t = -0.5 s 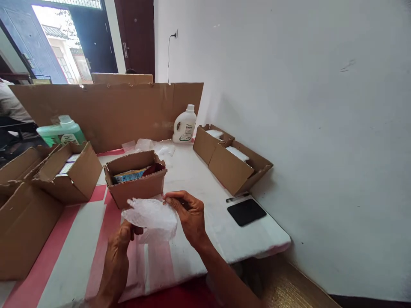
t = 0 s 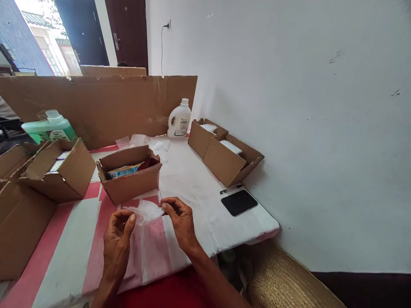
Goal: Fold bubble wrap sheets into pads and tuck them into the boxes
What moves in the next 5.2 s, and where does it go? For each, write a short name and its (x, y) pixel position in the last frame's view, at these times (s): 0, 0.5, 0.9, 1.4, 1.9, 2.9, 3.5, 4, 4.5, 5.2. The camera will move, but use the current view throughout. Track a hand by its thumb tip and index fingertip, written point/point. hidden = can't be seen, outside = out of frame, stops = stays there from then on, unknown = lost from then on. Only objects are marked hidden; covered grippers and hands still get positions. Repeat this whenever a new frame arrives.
clear bubble wrap sheet: (145, 212) (148, 214) (149, 221) (145, 218) (152, 237) (143, 230) (148, 240) (146, 256) (144, 236) (145, 234)
left hand: (134, 216)/(132, 215) (148, 233)/(149, 233) (149, 233)/(147, 236) (155, 237)/(148, 235) (141, 211)/(135, 215) (147, 250)/(143, 226) (142, 264)/(134, 230) (111, 288)/(123, 261) (115, 257)/(111, 259) (118, 247)/(112, 259)
right hand: (162, 204)/(159, 204) (167, 213)/(164, 212) (166, 217)/(164, 211) (160, 222)/(159, 229) (179, 242)/(179, 248) (126, 251)/(128, 220) (174, 235)/(174, 205) (191, 262)/(178, 243) (180, 229)/(182, 236) (182, 228)/(182, 234)

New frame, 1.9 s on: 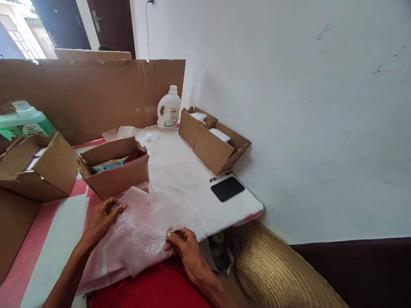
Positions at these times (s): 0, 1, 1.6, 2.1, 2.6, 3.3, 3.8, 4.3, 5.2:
clear bubble wrap sheet: (143, 229) (135, 223) (140, 232) (138, 247) (136, 228) (136, 227) (138, 226) (140, 222) (151, 232)
left hand: (127, 205)/(123, 210) (139, 242)/(134, 220) (134, 256)/(123, 225) (103, 281)/(114, 255) (106, 252)/(101, 255) (107, 242)/(102, 254) (123, 249)/(123, 232) (125, 245)/(128, 234) (129, 261)/(141, 256)
right hand: (168, 232)/(168, 237) (116, 245)/(118, 215) (164, 225)/(164, 196) (181, 248)/(169, 232) (171, 219)/(173, 225) (173, 218)/(173, 223) (142, 245)/(141, 223) (165, 227)/(163, 210) (172, 222)/(161, 211)

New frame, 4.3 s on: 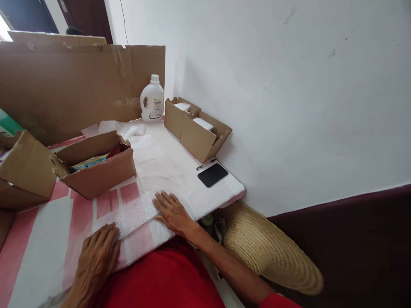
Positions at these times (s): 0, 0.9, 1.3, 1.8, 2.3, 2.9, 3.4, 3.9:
clear bubble wrap sheet: (130, 217) (140, 226) (148, 225) (151, 214) (152, 208) (154, 213) (155, 208) (156, 209)
left hand: (116, 241)/(118, 231) (121, 256)/(133, 249) (148, 244)/(145, 218) (145, 218)/(141, 212) (150, 225)/(155, 217) (149, 226)/(157, 219) (149, 208)/(151, 197) (149, 219)/(155, 205)
right hand: (156, 219)/(153, 202) (162, 213)/(150, 204) (160, 229)/(156, 233) (163, 215)/(162, 219) (162, 215)/(159, 203) (162, 231)/(157, 209) (163, 205)/(165, 210) (161, 215)/(156, 206)

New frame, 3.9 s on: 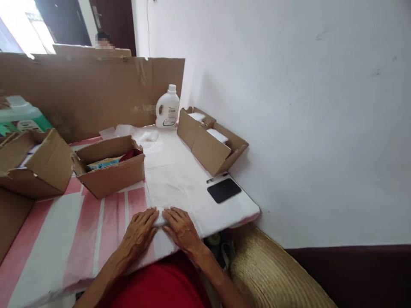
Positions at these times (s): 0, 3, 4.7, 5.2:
cardboard box with snack packets: (110, 167) (121, 177) (201, 155) (201, 155)
cardboard box with white and purple packs: (35, 164) (35, 164) (36, 152) (77, 166)
clear bubble wrap sheet: (160, 217) (126, 179) hidden hidden
left hand: (152, 227)/(160, 213) (102, 194)/(103, 191) (49, 159)/(35, 155) (73, 185)/(79, 182)
right hand: (165, 225)/(161, 215) (150, 201)/(155, 184) (136, 202)/(132, 194) (137, 156)/(138, 145)

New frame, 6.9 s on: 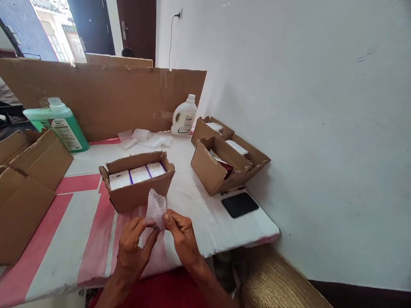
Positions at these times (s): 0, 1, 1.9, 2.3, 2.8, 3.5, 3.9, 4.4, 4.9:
clear bubble wrap sheet: (156, 210) (163, 225) (163, 234) (163, 241) (162, 245) (161, 230) (162, 230) (163, 232) (168, 227)
left hand: (156, 228)/(156, 225) (157, 239)/(159, 223) (149, 257)/(144, 223) (121, 270)/(141, 250) (122, 263)/(136, 253) (130, 249)/(128, 248) (131, 244)/(126, 243) (142, 253)/(144, 238) (136, 247)/(144, 241)
right hand: (165, 213)/(164, 229) (185, 229)/(182, 230) (174, 230)/(177, 205) (196, 265)/(181, 234) (187, 248)/(183, 237) (188, 232)/(188, 237) (189, 230)/(189, 234) (154, 255)/(159, 224) (154, 247)/(153, 238)

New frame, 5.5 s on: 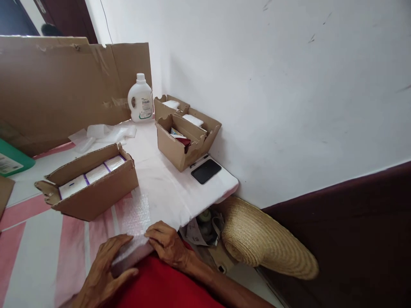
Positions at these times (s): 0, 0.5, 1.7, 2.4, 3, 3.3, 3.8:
clear bubble wrap sheet: (133, 231) (135, 221) (141, 222) (137, 222) (88, 177) stops
left hand: (134, 264)/(130, 239) (130, 237)/(126, 229) (132, 234)/(134, 217) (130, 230)/(131, 214) (87, 211)/(83, 198) (98, 194)/(91, 183) (50, 220)/(27, 206)
right hand: (148, 240)/(144, 240) (153, 230)/(152, 233) (148, 214)/(146, 204) (148, 216)/(144, 220) (103, 177)/(102, 179) (89, 174)/(96, 178) (138, 151)/(131, 159)

